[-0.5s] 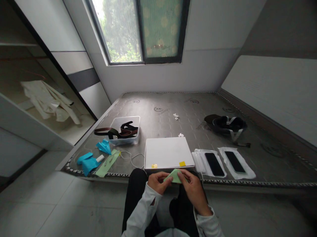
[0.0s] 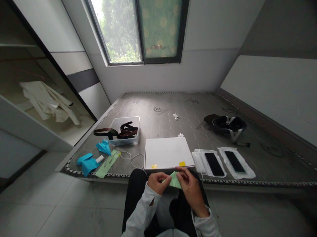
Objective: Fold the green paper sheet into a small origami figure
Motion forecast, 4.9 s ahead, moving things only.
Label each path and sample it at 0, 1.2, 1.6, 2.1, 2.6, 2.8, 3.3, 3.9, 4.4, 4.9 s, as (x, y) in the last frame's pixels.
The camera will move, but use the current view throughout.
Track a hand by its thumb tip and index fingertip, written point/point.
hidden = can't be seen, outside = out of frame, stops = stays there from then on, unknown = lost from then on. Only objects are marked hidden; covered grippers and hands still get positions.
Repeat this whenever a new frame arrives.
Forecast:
green origami paper boat: (175, 180) (171, 174) (171, 173) (171, 179) (170, 177) (172, 180) (172, 169) (172, 171) stops
left hand: (172, 176)/(171, 179) (170, 174)/(170, 169) (171, 175)/(171, 168) (167, 175)/(170, 172) (167, 175)/(168, 173) (170, 173)/(170, 174) (158, 167)/(157, 168) (162, 169)/(165, 165) (163, 170)/(164, 168) (167, 179)/(167, 168)
right hand: (177, 173)/(175, 170) (171, 179)/(170, 168) (170, 179)/(170, 166) (176, 178)/(171, 168) (173, 175)/(173, 170) (174, 174)/(172, 174) (186, 169)/(186, 169) (184, 171)/(183, 171) stops

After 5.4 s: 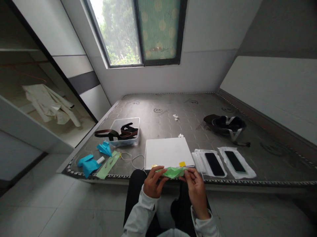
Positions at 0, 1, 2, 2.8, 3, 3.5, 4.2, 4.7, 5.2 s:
green origami paper boat: (173, 173) (174, 174) (175, 174) (171, 177) (170, 176) (170, 174) (176, 152) (180, 142) (180, 142)
left hand: (165, 177)/(167, 171) (166, 179)/(169, 173) (166, 180)/(167, 175) (172, 176)/(171, 175) (167, 172)/(167, 175) (160, 169)/(163, 175) (144, 167)/(148, 170) (145, 170)/(147, 172) (146, 169)/(147, 172)
right hand: (185, 171)/(184, 171) (182, 173)/(179, 169) (177, 181)/(182, 161) (175, 175)/(174, 173) (179, 171)/(174, 173) (182, 169)/(181, 179) (185, 152)/(185, 153) (187, 140)/(187, 140) (191, 140)/(193, 139)

